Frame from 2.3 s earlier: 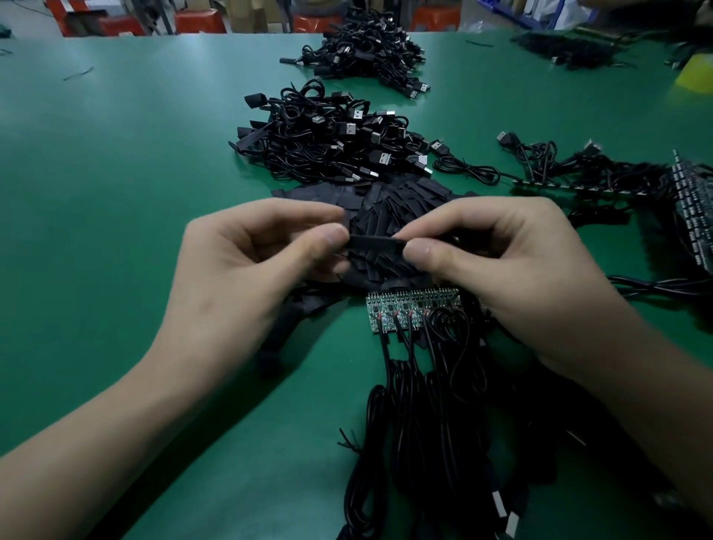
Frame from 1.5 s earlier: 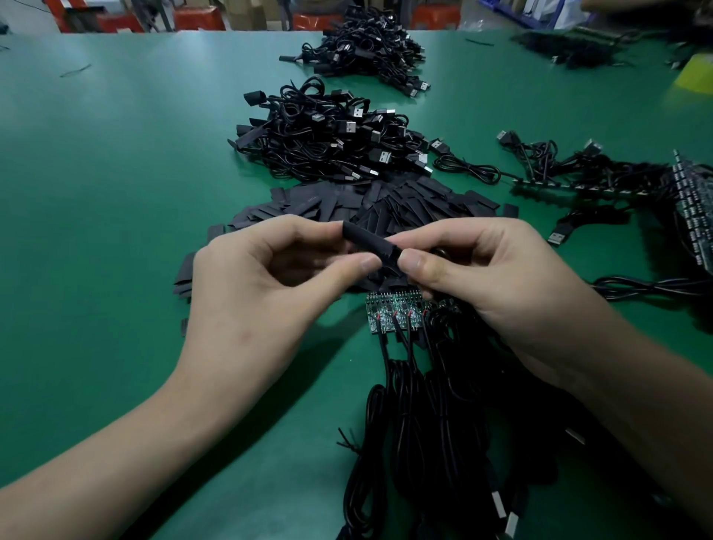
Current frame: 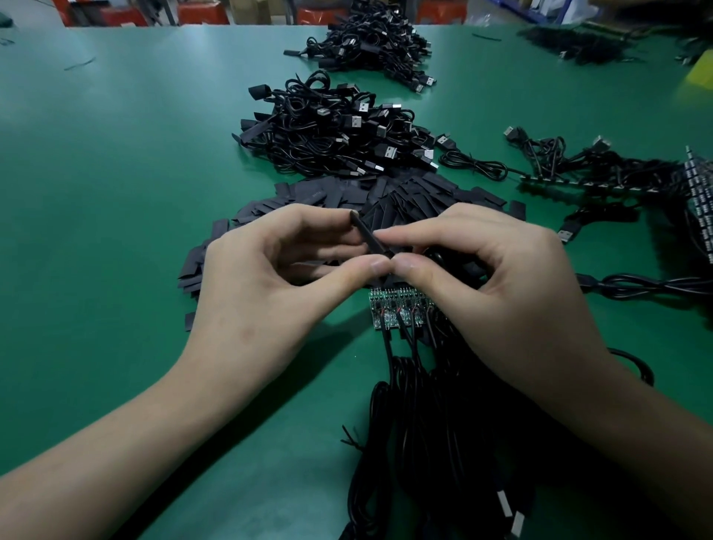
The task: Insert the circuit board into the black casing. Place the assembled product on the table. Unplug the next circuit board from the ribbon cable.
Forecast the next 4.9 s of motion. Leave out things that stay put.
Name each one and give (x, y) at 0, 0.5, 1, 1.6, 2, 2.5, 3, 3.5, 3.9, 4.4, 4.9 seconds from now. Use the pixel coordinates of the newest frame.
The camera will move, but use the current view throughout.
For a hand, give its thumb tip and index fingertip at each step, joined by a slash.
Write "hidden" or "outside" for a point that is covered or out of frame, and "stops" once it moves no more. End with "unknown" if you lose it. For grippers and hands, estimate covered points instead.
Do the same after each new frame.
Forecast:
black sleeve casing: (369, 234) (366, 239) (380, 235) (343, 70) (268, 69) (266, 80) stops
circuit board with USB cable: (440, 259) (444, 261) (446, 236) (415, 89) (301, 46) (304, 71) stops
circuit board strip with cables: (410, 307) (410, 307) (410, 307) (410, 307) (421, 291) (427, 297) (435, 283) (431, 283) (448, 300) (426, 318) (426, 318)
circuit board with USB cable: (378, 310) (378, 310) (378, 310) (378, 310) (378, 310) (382, 308) (385, 290) (385, 293) (352, 241) (472, 99) (377, 262)
left hand: (387, 264)/(361, 221) (382, 260)/(374, 222) (343, 234)/(355, 232) (374, 258)/(370, 235) (420, 311)/(396, 274) (394, 297)/(397, 281) (394, 280)/(393, 266) (392, 286)/(396, 289) (351, 227)/(358, 234) (349, 252)/(352, 273) (327, 295)/(331, 287)
right hand: (397, 257)/(383, 232) (400, 255)/(385, 238) (412, 238)/(395, 227) (408, 113)/(421, 138) (303, 50)/(317, 49) (356, 171)/(356, 187) (398, 276)/(403, 284) (397, 288)/(403, 293) (413, 296)/(411, 293) (458, 159)/(447, 195) (391, 266)/(414, 297)

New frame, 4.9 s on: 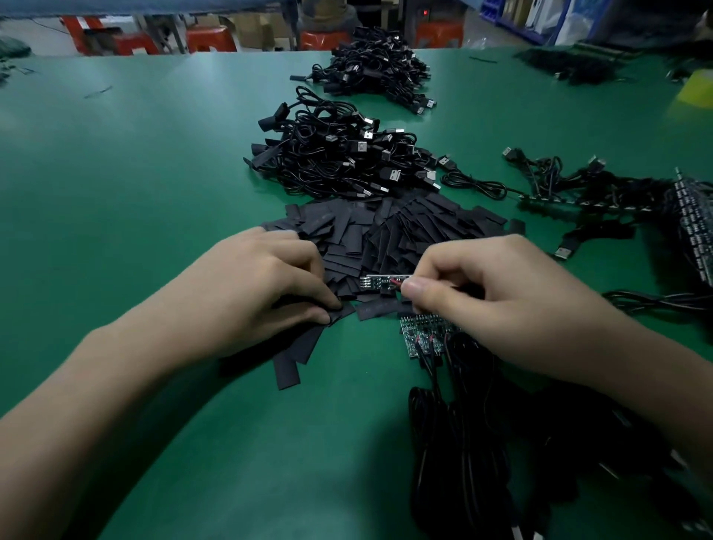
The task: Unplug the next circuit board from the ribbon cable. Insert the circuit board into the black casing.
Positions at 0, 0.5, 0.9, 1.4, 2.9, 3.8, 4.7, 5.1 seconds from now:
circuit board with USB cable: (387, 283) (394, 271) (398, 261) (405, 263) (407, 288) (410, 279) (409, 289) (405, 273)
black sleeve casing: (338, 313) (377, 306) (387, 290) (362, 265) (382, 290) (383, 280) (384, 290) (386, 274)
left hand: (339, 314)/(342, 305) (383, 310)/(371, 300) (393, 307)/(391, 285) (364, 270)/(359, 249) (387, 296)/(388, 272) (385, 294)/(387, 268) (391, 295)/(392, 270) (371, 261)/(376, 248)
right hand: (400, 288)/(422, 316) (388, 304)/(402, 309) (399, 290)/(398, 312) (428, 246)/(435, 297) (404, 277)/(413, 327) (420, 267)/(415, 311) (410, 281)/(415, 315) (418, 278)/(415, 284)

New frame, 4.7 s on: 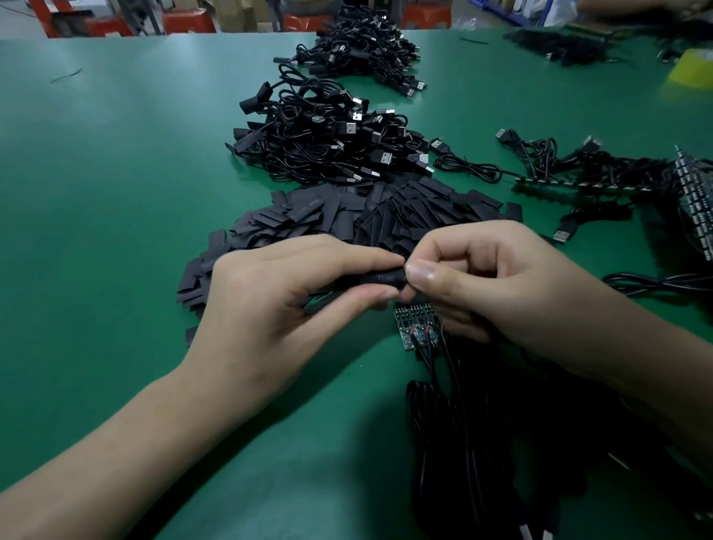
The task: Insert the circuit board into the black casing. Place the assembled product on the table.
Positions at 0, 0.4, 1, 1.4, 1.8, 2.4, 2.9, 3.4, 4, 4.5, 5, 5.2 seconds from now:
circuit board strip with cables: (426, 326) (426, 326) (426, 326) (426, 326) (426, 326) (426, 326) (426, 326) (426, 326) (426, 326) (452, 317) (449, 315) (447, 313)
circuit board with USB cable: (405, 276) (401, 259) (403, 282) (402, 287) (396, 275) (399, 281) (397, 278) (382, 73) hidden hidden hidden hidden
black sleeve casing: (379, 278) (380, 260) (369, 283) (371, 285) (373, 270) (373, 263) (373, 260) (346, 77) hidden hidden hidden hidden
left hand: (386, 284)/(387, 256) (364, 247)/(369, 233) (382, 297)/(388, 267) (388, 297)/(391, 262) (376, 266)/(358, 257) (368, 265)/(358, 251) (368, 261)/(361, 247) (377, 269)/(386, 258) (383, 278)/(396, 271) (417, 315)/(403, 298) (419, 312)/(400, 311) (418, 313)/(403, 320)
right hand: (406, 268)/(413, 304) (415, 264)/(412, 271) (409, 282)/(399, 260) (407, 289)/(405, 272) (405, 277)/(407, 268) (403, 282)/(397, 262) (401, 275)/(400, 266) (355, 62)/(369, 78) (271, 97)/(287, 116) (341, 225)/(358, 231) (409, 314)/(419, 304) (406, 311)/(413, 309)

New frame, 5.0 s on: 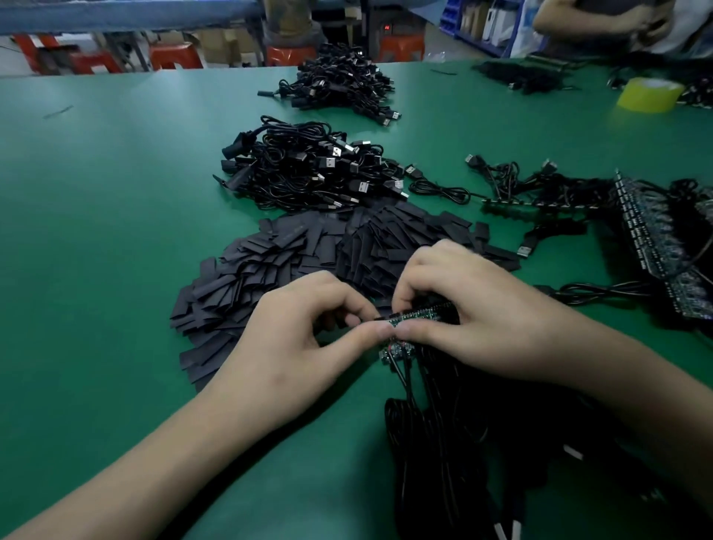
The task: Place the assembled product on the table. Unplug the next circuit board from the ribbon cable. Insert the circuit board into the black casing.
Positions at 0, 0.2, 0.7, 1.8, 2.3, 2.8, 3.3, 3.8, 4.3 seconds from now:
circuit board strip with cables: (419, 328) (416, 327) (424, 326) (446, 308) (438, 329) stops
circuit board with USB cable: (387, 340) (379, 335) (374, 333) (363, 303) (355, 294) (540, 121) (389, 236) (374, 259) (392, 224)
black sleeve casing: hidden hidden hidden hidden hidden hidden hidden (350, 307) (350, 282)
left hand: (393, 327)/(378, 327) (392, 328)/(381, 335) (387, 325)/(378, 336) (366, 295)/(358, 304) (352, 283)/(347, 291) (353, 334)/(283, 324) (346, 302)/(329, 310) (360, 284)/(375, 280) (360, 291)/(359, 255)
right hand: (386, 330)/(395, 320) (383, 327)/(390, 324) (386, 334)/(390, 334) (389, 336)/(371, 273) (375, 343)/(357, 308) (503, 157)/(474, 171) (379, 264)/(392, 285) (363, 288)/(377, 310) (423, 205)/(384, 267)

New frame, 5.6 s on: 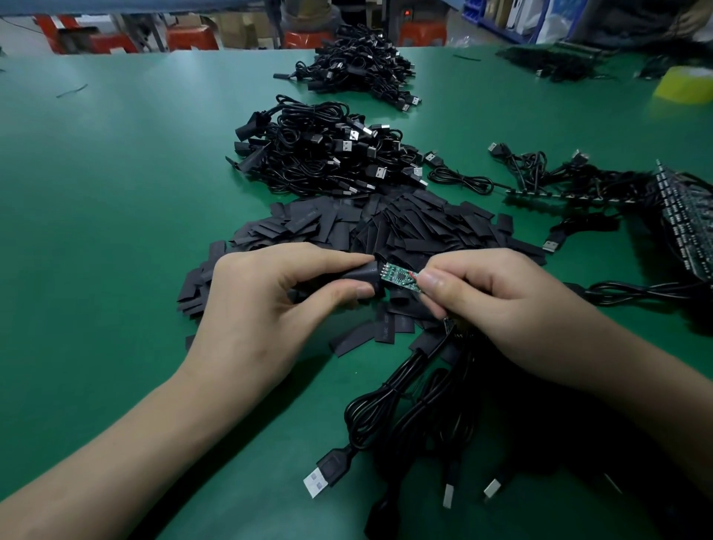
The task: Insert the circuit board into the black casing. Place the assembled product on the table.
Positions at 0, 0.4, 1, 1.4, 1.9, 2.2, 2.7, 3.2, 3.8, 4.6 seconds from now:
circuit board with USB cable: (400, 276) (394, 299) (408, 317) (398, 289) (399, 297) (398, 286) (403, 290) (407, 295) (415, 274) hidden
black sleeve casing: (359, 276) (356, 294) (381, 315) (368, 289) (370, 295) (368, 287) (376, 293) (381, 297) (384, 262) (261, 64)
left hand: (367, 283)/(370, 252) (370, 307)/(373, 279) (404, 319)/(399, 299) (381, 298)/(392, 274) (396, 306)/(399, 280) (380, 292)/(390, 267) (384, 300)/(387, 275) (389, 304)/(394, 275) (378, 282)/(371, 240) (397, 305)/(390, 291)
right hand: (418, 274)/(443, 320) (410, 295)/(444, 336) (402, 303)/(432, 344) (412, 284)/(407, 287) (409, 288)/(407, 289) (414, 283)/(415, 279) (414, 283)/(415, 282) (410, 286)/(411, 285) (419, 274)/(425, 276) (272, 50)/(277, 47)

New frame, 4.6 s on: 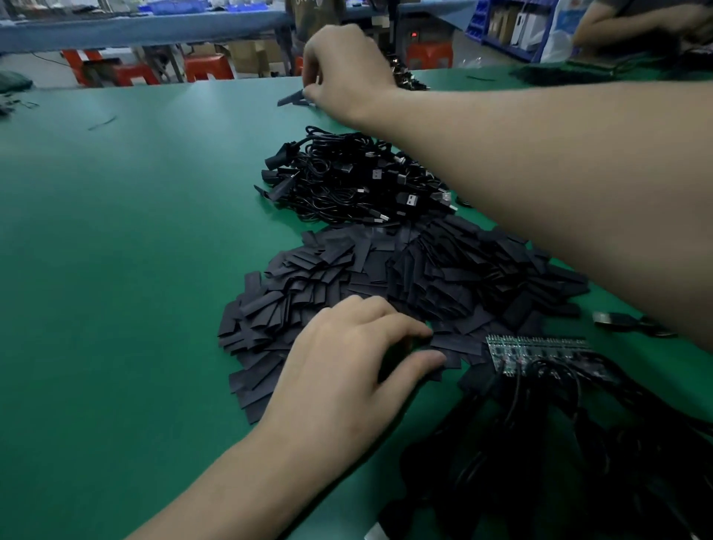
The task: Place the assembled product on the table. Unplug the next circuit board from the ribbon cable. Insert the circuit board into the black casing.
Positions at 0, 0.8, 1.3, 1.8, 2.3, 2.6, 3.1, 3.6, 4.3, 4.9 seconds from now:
circuit board strip with cables: (539, 355) (556, 366) (539, 353) (503, 353) (508, 362) (509, 367) (571, 380) stops
circuit board with USB cable: (497, 354) (507, 359) (502, 352) (462, 360) (470, 373) (472, 378) (445, 335) (573, 191) (451, 300) (466, 304)
black sleeve casing: hidden hidden hidden hidden hidden hidden hidden hidden (408, 327) (427, 331)
left hand: (449, 345)/(436, 327) (462, 364)/(446, 342) (436, 337)/(435, 326) (465, 357)/(457, 368) (475, 367)/(456, 381) (467, 361)/(456, 388) (456, 324)/(445, 333) (421, 339)/(392, 342) (404, 313)/(408, 334) (441, 351)/(435, 312)
right hand: (304, 86)/(309, 82) (487, 340)/(500, 326) (501, 345)/(522, 330) (456, 351)/(460, 349) (456, 361)/(461, 359) (462, 363)/(460, 359) (490, 340)/(475, 324) (560, 216)/(534, 249) (439, 321)/(448, 319) (452, 313)/(448, 327)

